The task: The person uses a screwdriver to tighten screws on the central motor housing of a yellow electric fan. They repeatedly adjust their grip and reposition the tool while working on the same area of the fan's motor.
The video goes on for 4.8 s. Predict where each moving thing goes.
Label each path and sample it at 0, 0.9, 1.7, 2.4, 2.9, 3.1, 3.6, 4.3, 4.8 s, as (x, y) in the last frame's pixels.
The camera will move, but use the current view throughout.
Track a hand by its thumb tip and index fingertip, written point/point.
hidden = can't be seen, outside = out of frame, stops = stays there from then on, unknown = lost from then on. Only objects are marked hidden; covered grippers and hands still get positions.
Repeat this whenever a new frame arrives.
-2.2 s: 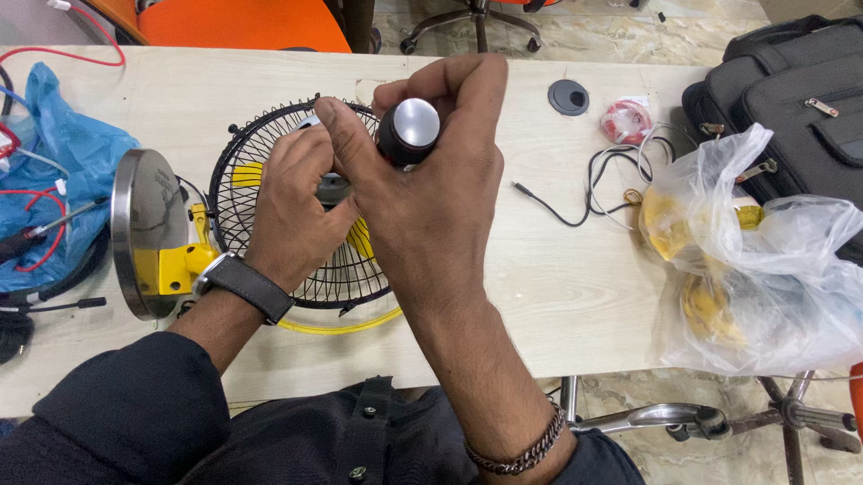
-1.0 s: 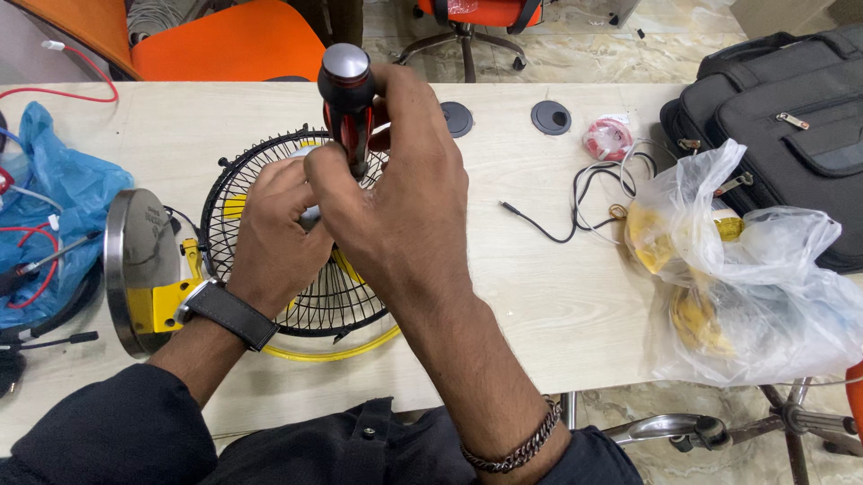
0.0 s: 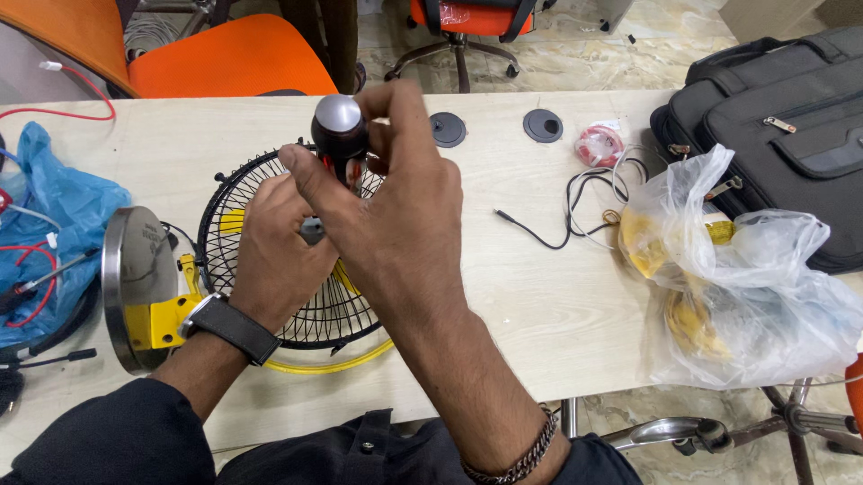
black and red screwdriver: (345, 159) (358, 139) (350, 152) (346, 158) (346, 171) (340, 165) (324, 152) (350, 169) (359, 167)
left hand: (356, 226)/(342, 213) (356, 219)/(344, 191) (356, 227)/(342, 223) (352, 237)/(350, 212) (360, 227)/(355, 209) (358, 230)/(350, 216) (356, 213)/(327, 205) (358, 231)/(346, 208) (363, 241)/(365, 202)
right hand: (290, 150)/(345, 115) (319, 127)/(357, 94) (321, 156)/(375, 115) (326, 163)/(351, 104) (299, 157)/(338, 122) (283, 149)/(336, 107) (314, 173)/(333, 126) (315, 156)/(354, 114) (327, 160)/(366, 123)

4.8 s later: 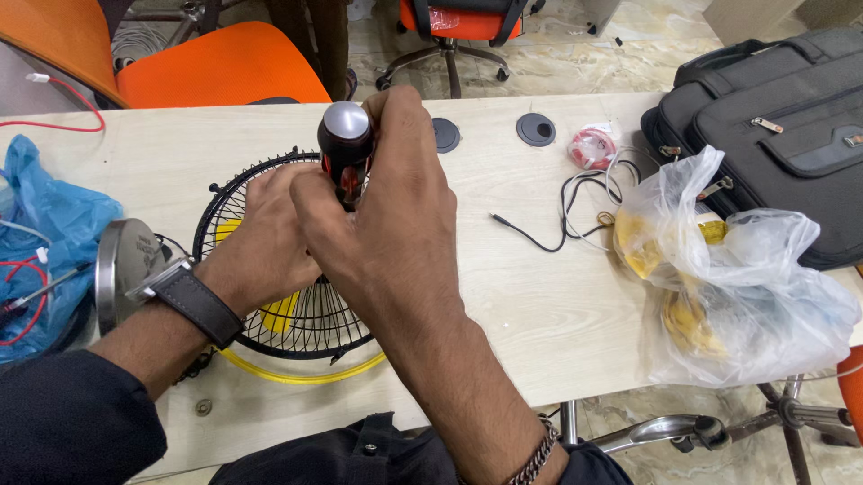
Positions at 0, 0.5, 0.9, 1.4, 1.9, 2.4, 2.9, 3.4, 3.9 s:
black and red screwdriver: (348, 172) (360, 161) (357, 152) (362, 152) (375, 149) (361, 158) (360, 156) (385, 155) (404, 178)
left hand: (355, 246)/(356, 207) (354, 245)/(363, 194) (359, 250)/(366, 202) (359, 257)/(364, 210) (360, 250)/(370, 213) (363, 252)/(354, 215) (362, 252)/(349, 224) (349, 258)/(338, 167) (330, 257)/(310, 162)
right hand: (315, 167)/(354, 129) (331, 158)/(365, 108) (349, 159)/(367, 124) (344, 159)/(377, 108) (362, 161)/(380, 108) (335, 172)/(376, 99) (333, 156)/(379, 99) (346, 134)/(386, 101) (370, 151)/(403, 143)

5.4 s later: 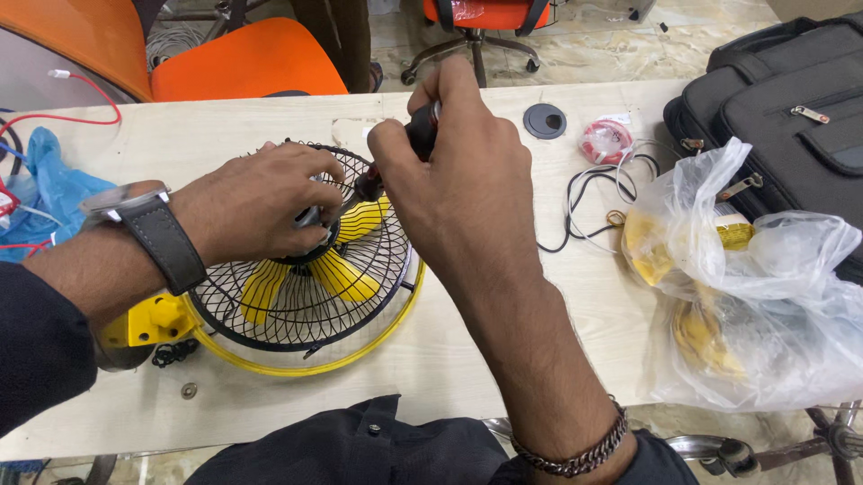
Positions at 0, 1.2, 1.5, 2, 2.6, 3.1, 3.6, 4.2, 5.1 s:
black and red screwdriver: (383, 170) (442, 193) (441, 192) (440, 196) (451, 190) (443, 180) (363, 155) (338, 156) (316, 166)
yellow electric fan with black cage: (280, 259) (283, 258) (283, 257) (285, 258) (282, 257) (275, 261) (272, 258) (268, 259) (259, 261)
left hand: (321, 238)/(325, 220) (329, 237)/(342, 225) (327, 236)/(328, 226) (321, 242)/(330, 218) (305, 245)/(305, 237) (321, 245)/(347, 215) (327, 243)/(335, 234) (332, 254)/(334, 237) (320, 250)/(329, 220)
right hand: (389, 123)/(420, 111) (461, 146)/(478, 138) (465, 144)/(485, 137) (463, 146)/(487, 138) (481, 144)/(505, 133) (461, 142)/(503, 120) (344, 140)/(389, 122) (304, 142)/(355, 130) (265, 158)/(310, 152)

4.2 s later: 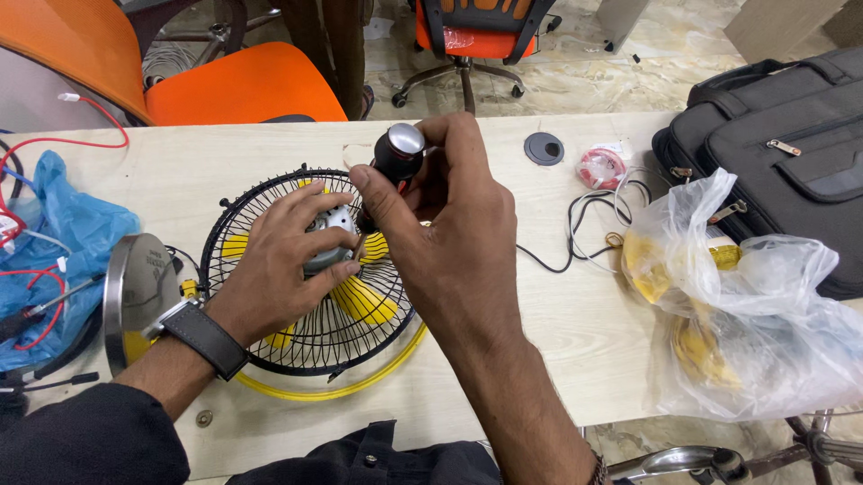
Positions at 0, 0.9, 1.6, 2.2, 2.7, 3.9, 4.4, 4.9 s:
black and red screwdriver: (384, 182) (362, 191) (362, 190) (331, 183) (313, 183) (336, 187) (351, 188) (338, 156)
left hand: (353, 273)/(353, 257) (340, 269)/(348, 239) (349, 268)/(351, 233) (350, 256)/(339, 229) (349, 240)/(332, 237) (341, 241)/(333, 228) (353, 236)/(329, 235) (347, 246)/(349, 215)
right hand: (354, 169)/(400, 158) (316, 184)/(355, 178) (325, 178)/(375, 151) (276, 177)/(321, 154) (277, 178)/(312, 133) (314, 215)/(344, 197) (319, 226)/(345, 222) (355, 200)/(360, 113)

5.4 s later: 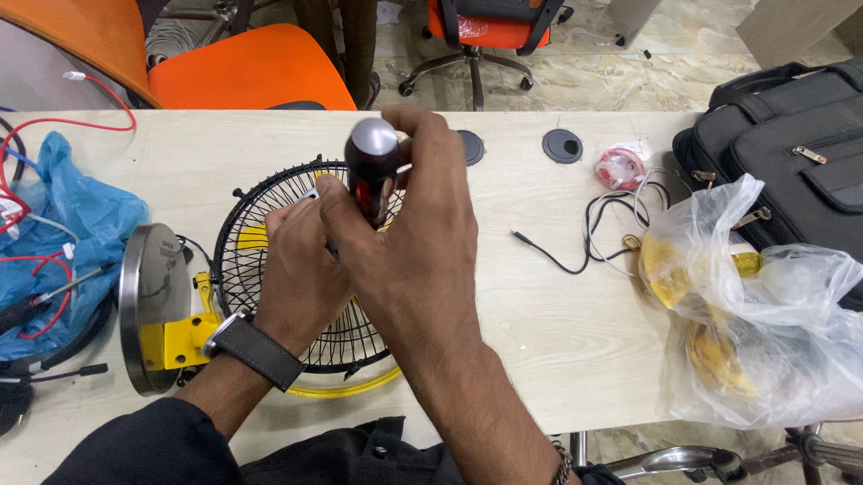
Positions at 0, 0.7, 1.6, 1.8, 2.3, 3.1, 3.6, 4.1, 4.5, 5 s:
black and red screwdriver: (371, 186) (361, 165) (398, 167) (397, 188) (389, 179) (438, 198) (453, 219) (421, 289) (424, 297) (426, 287)
left hand: (382, 242)/(365, 226) (360, 245)/(367, 234) (380, 240)/(370, 229) (389, 248)/(374, 225) (377, 238)/(366, 225) (350, 277)/(359, 196) (354, 264)/(356, 197) (357, 251)/(369, 240) (356, 247)/(353, 246) (364, 276)/(373, 242)
right hand: (321, 180)/(376, 123) (350, 188)/(360, 142) (368, 172)/(399, 113) (348, 164)/(392, 141) (344, 172)/(399, 111) (411, 210)/(444, 194) (444, 197)/(465, 186) (392, 246)/(404, 244) (397, 249)/(403, 248) (402, 247)/(407, 246)

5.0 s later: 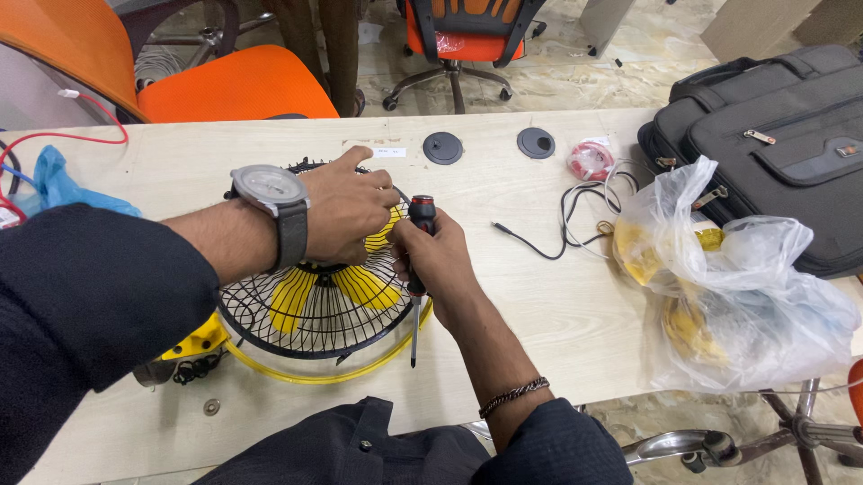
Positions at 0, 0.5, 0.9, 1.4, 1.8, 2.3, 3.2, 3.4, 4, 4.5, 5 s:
black and red screwdriver: (418, 269) (412, 266) (439, 178) (435, 176) (404, 169) (368, 156) (341, 155) (344, 140) (363, 125) (380, 128) (385, 158)
yellow electric fan with black cage: (297, 267) (299, 261) (288, 262) (298, 255) (294, 249) (291, 249) (288, 249) (285, 248) (294, 257) stops
left hand: (359, 262)/(366, 230) (367, 236)/(382, 211) (352, 247)/(307, 187) (346, 245)/(319, 177) (347, 240)/(321, 171) (349, 239)/(320, 171) (348, 239)/(302, 167) (345, 238)/(306, 173) (336, 176)/(334, 175) stops
right hand: (394, 232)/(400, 232) (384, 233)/(389, 235) (427, 176)/(445, 185) (420, 166)/(457, 156) (382, 169)/(425, 150) (333, 159)/(377, 125) (296, 145)/(329, 109) (305, 127)/(337, 113) (319, 116)/(368, 102) (342, 101)/(387, 98) (328, 129)/(379, 108)

